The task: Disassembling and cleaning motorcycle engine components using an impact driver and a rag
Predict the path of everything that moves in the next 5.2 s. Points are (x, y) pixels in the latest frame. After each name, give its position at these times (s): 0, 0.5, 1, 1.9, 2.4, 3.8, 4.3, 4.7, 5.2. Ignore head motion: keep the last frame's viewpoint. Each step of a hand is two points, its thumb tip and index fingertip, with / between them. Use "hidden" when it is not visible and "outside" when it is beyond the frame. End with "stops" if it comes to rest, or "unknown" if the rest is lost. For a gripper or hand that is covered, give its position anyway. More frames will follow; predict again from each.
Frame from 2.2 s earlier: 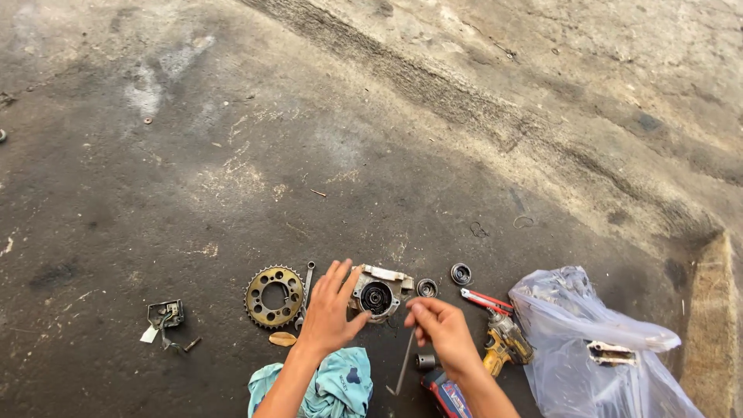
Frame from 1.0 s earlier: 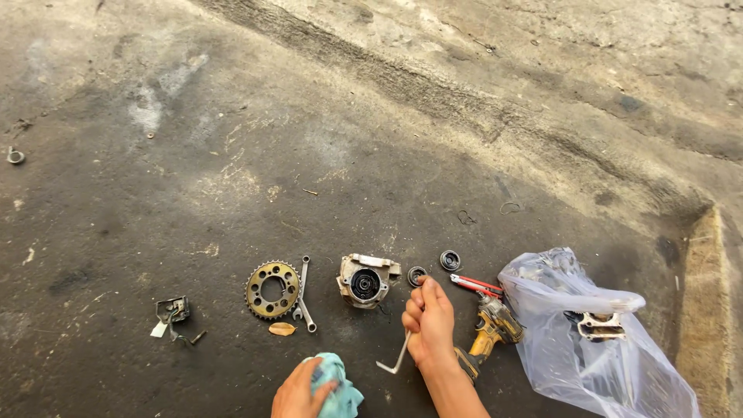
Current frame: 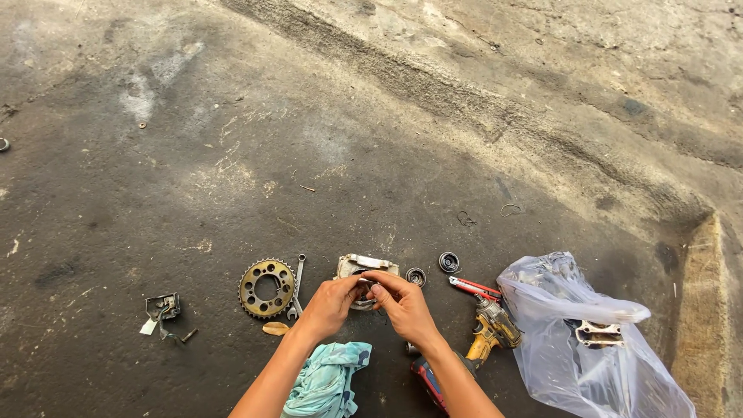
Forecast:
L-shaped hex key: (369, 282) (375, 293) hidden hidden hidden (365, 297) (380, 307) (389, 295) (397, 298)
left hand: (358, 292)/(368, 281) (357, 301)/(373, 289) (361, 307)/(355, 259) (351, 306)/(355, 304) (362, 301)/(361, 291) (361, 303)/(356, 296) (365, 303)/(361, 294) (341, 289)/(341, 283) (338, 290)/(340, 284)
right hand: (372, 289)/(363, 276) (383, 296)/(367, 287) (357, 285)/(347, 295) (358, 270)/(353, 276) (358, 306)/(360, 287) (355, 307)/(355, 291) (362, 304)/(365, 296) (403, 296)/(405, 291) (388, 298)/(390, 289)

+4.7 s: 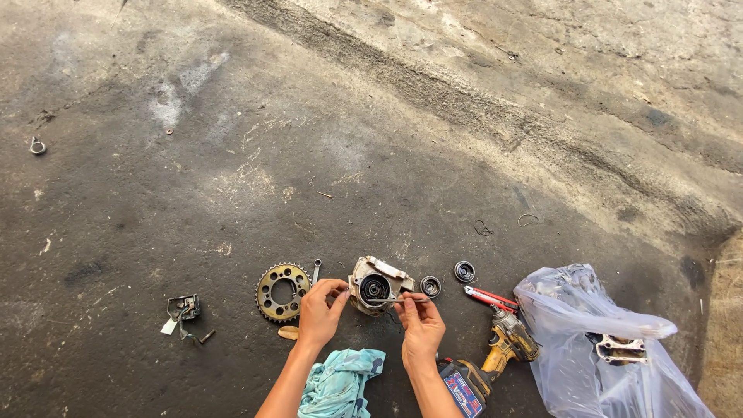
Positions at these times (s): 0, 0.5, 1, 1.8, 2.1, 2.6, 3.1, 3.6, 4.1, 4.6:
L-shaped hex key: (395, 301) (403, 303) (383, 286) (406, 289) (405, 295) (408, 295) (422, 301) (458, 307) outside outside
translucent plastic bag: (601, 348) (601, 348) (601, 348) (601, 348) (601, 348) (601, 348) (601, 348) (601, 348) (601, 348) (605, 407)
left hand: (346, 295)/(347, 288) (344, 295)/(345, 290) (343, 297)/(345, 290) (353, 302)/(359, 293) (353, 302)/(358, 290) (354, 294)/(353, 295) (358, 285)/(355, 284) (374, 294)/(369, 293) (539, 355)/(539, 349) (572, 367)/(575, 356)
right hand: (409, 302)/(410, 297) (393, 304)/(395, 294) (394, 279)/(393, 275) (420, 289)/(423, 286) (419, 294)/(422, 289) (420, 294)/(423, 290) (436, 304)/(439, 299) (459, 308)/(463, 303) (674, 417)/outside (634, 400)/(639, 398)

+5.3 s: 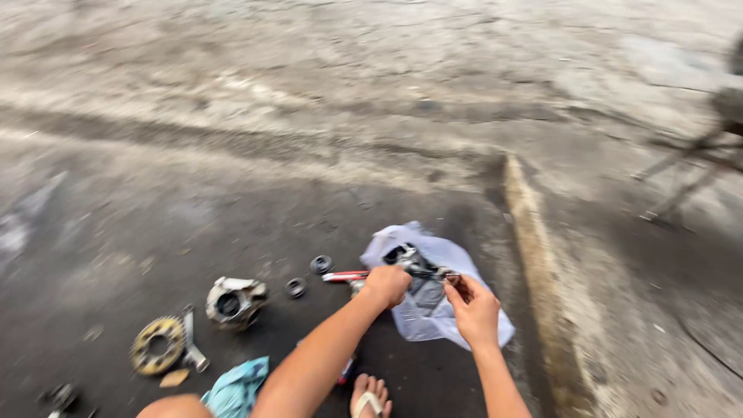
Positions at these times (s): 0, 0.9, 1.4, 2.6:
teal rag: (236, 388) (246, 370) (173, 317) outside
L-shaped hex key: (450, 278) (186, 381) stops
metal cylinder head: (234, 302) (234, 302) hidden (228, 278)
translucent plastic bag: (430, 288) (378, 269) stops
left hand: (397, 292)/(396, 291) (245, 381)/(246, 383) (182, 283)/(188, 272) outside
right hand: (447, 289)/(449, 281) (266, 295)/(259, 275) (204, 305)/(185, 279) (246, 270)/(251, 288)

